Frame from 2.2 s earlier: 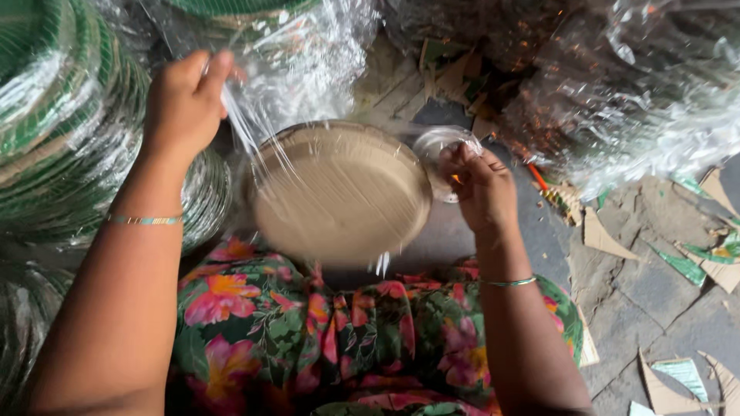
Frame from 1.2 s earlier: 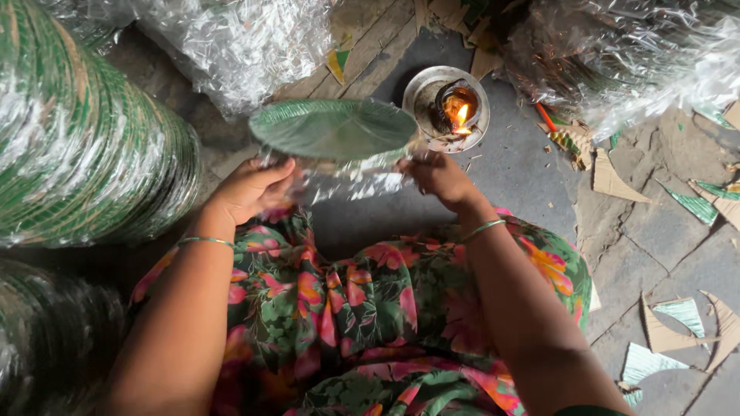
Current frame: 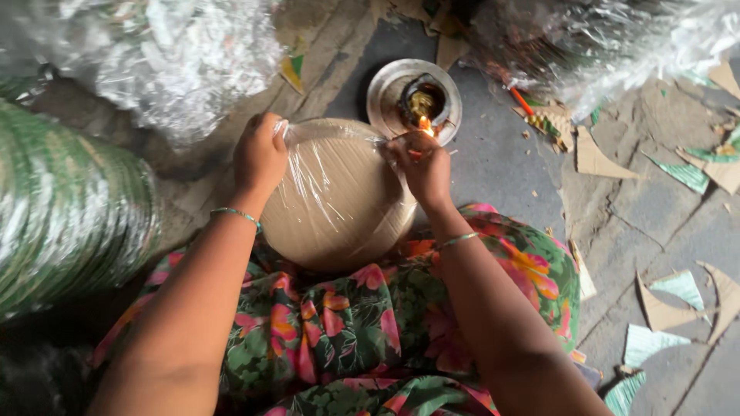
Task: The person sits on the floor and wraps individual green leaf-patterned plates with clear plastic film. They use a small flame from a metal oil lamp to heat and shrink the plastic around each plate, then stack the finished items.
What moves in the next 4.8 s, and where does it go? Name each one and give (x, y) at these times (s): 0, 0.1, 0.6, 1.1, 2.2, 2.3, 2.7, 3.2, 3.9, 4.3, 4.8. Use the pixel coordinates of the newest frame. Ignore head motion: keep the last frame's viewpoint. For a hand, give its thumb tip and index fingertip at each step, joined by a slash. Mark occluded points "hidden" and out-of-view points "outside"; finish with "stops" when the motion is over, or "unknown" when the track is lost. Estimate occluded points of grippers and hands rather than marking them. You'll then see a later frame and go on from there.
plastic-wrapped pack of green plates: (335, 194) (345, 200) (344, 197) (331, 235) (313, 195) (307, 196) (279, 162) (296, 158) (326, 26) (332, 197) (360, 197)
left hand: (283, 125)/(279, 121) (301, 125)/(298, 122) (296, 120)/(298, 113) (240, 145)/(248, 156) (258, 177)/(243, 158) (251, 186)/(231, 153) (281, 221)/(269, 197) (253, 222)/(239, 218) (174, 109)/(174, 101) (247, 150)/(247, 145) (286, 152)/(286, 152)
right hand: (392, 137)/(400, 144) (401, 140)/(401, 143) (410, 144)/(417, 135) (271, 176)/(275, 162) (389, 161)/(390, 160) (381, 185)/(387, 176) (383, 173)/(386, 145) (357, 219)/(368, 216) (421, 120)/(410, 123) (398, 127)/(403, 141) (421, 128)/(432, 127)

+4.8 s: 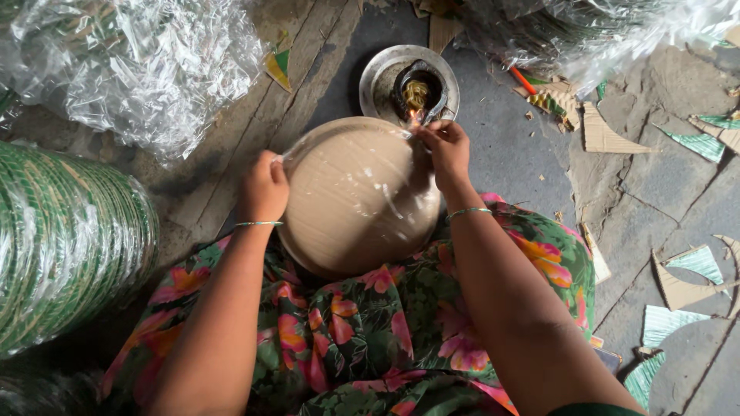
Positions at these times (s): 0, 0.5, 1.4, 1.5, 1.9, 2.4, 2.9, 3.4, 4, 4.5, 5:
plastic-wrapped pack of green plates: (358, 196) (328, 230) (330, 185) (322, 188) outside outside outside outside outside outside outside
tall stack of wrapped green plates: (67, 243) (67, 243) (67, 243) (67, 243) (67, 243) (67, 243) outside outside outside outside outside
left hand: (278, 156)/(278, 156) (309, 177)/(310, 173) (275, 168)/(260, 158) (265, 175)/(243, 145) outside (223, 263)/(198, 244) outside outside outside (129, 392)/(113, 378) (18, 242)/outside
right hand: (416, 119)/(428, 117) (352, 174)/(345, 167) (404, 134)/(403, 135) (396, 150)/(398, 145) (214, 244)/(189, 214) outside outside outside outside outside outside

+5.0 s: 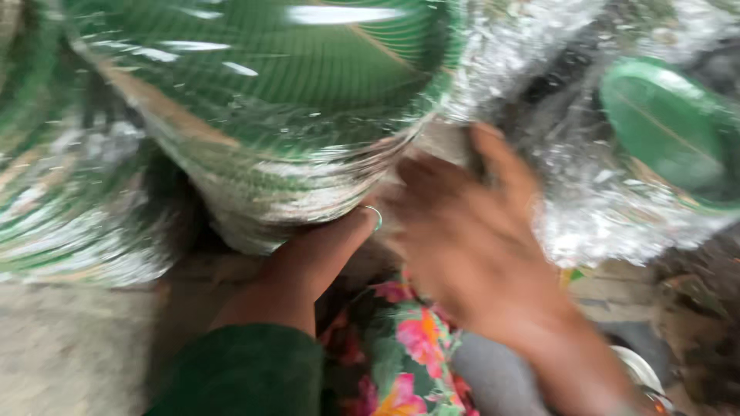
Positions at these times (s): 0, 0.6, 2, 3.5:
tall stack of wrapped green plates: (272, 168) (127, 84) hidden hidden
left hand: (388, 167)/(379, 151) (227, 168)/(241, 143) (275, 201)/(273, 152) outside
right hand: (393, 243)/(388, 216) (592, 392)/(610, 367) outside/(512, 403) outside

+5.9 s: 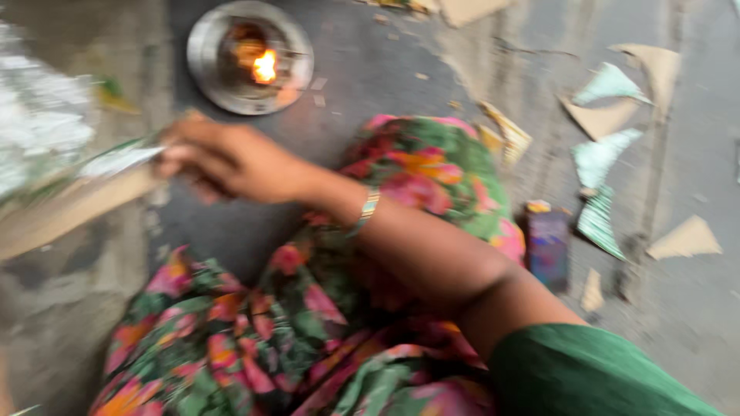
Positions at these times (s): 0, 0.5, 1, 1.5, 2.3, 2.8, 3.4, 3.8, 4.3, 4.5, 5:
plastic-wrapped pack of green plates: (75, 196) (238, 204) (237, 197) (220, 246) (243, 195) (191, 213) (177, 193) (194, 182) (193, 160) (196, 161) (194, 168)
left hand: (26, 274)/(15, 267) (140, 155)/(136, 152) (129, 155)/(127, 155) (54, 218)/(81, 216) (195, 228)/(179, 227) (135, 242)/(105, 222) (160, 253)/(119, 240) (207, 257)/(199, 266) (184, 244)/(172, 240) (190, 250)/(190, 250) (179, 252)/(177, 255)
right hand: (166, 155)/(163, 160) (255, 117)/(253, 117) (251, 107)/(255, 93) (126, 221)/(125, 202) (266, 85)/(272, 99) (227, 165)/(235, 146) (260, 177)/(259, 154) (286, 184)/(289, 179) (289, 176)/(300, 175) (281, 173)/(293, 169) (295, 164)/(296, 155)

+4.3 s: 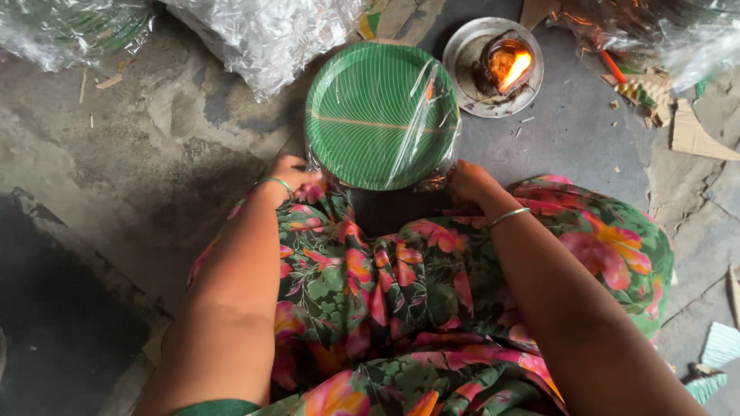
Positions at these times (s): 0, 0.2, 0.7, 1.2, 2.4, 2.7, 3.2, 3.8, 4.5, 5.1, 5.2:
plastic-wrapped pack of green plates: (382, 116) (380, 117) (380, 121) outside (421, 146) (419, 151) (429, 158) (409, 130) (130, 172) (108, 163) (108, 163)
left hand: (326, 171)/(316, 162) (323, 179)/(321, 178) (318, 175)/(313, 176) (266, 33)/(271, 39) (332, 107)/(329, 109) (342, 92)/(341, 91) (354, 105)/(348, 113) (326, 122)/(314, 105) (229, 174)/(186, 138) unknown
right hand: (440, 177)/(447, 182) (438, 171)/(447, 173) (457, 172)/(461, 165) (495, 87)/(486, 95) (479, 110)/(488, 94) (434, 145)/(428, 129) (468, 101)/(469, 103) (477, 121)/(478, 117) (416, 160)/(413, 155) (424, 137)/(420, 125) (427, 115)/(423, 92)

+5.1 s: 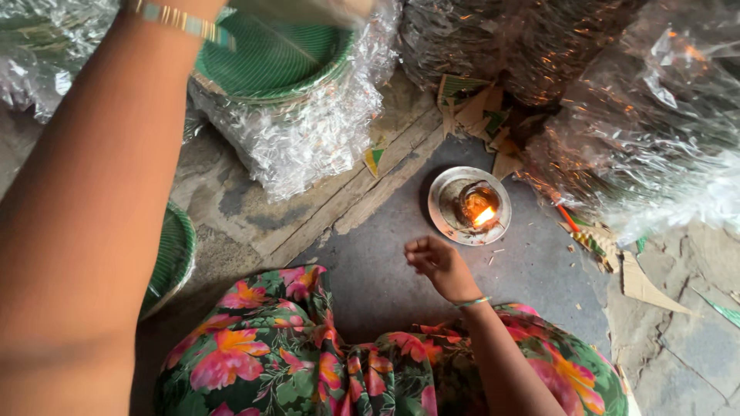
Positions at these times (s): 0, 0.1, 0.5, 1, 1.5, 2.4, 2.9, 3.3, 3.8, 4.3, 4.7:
plastic-wrapped pack of green plates: hidden (323, 52) (342, 256) (363, 235) (358, 241) (422, 325) (380, 258) (406, 267) (408, 267) (404, 299) (400, 293)
right hand: (411, 256)/(409, 244) (415, 240)/(413, 220) (445, 216)/(443, 217) (445, 278)/(449, 275) (388, 296)/(392, 292) (575, 227)/(565, 211) (459, 221)/(464, 227) (469, 228)/(469, 225) (471, 232)/(481, 231) (383, 244)/(387, 229) (425, 235)/(423, 228)

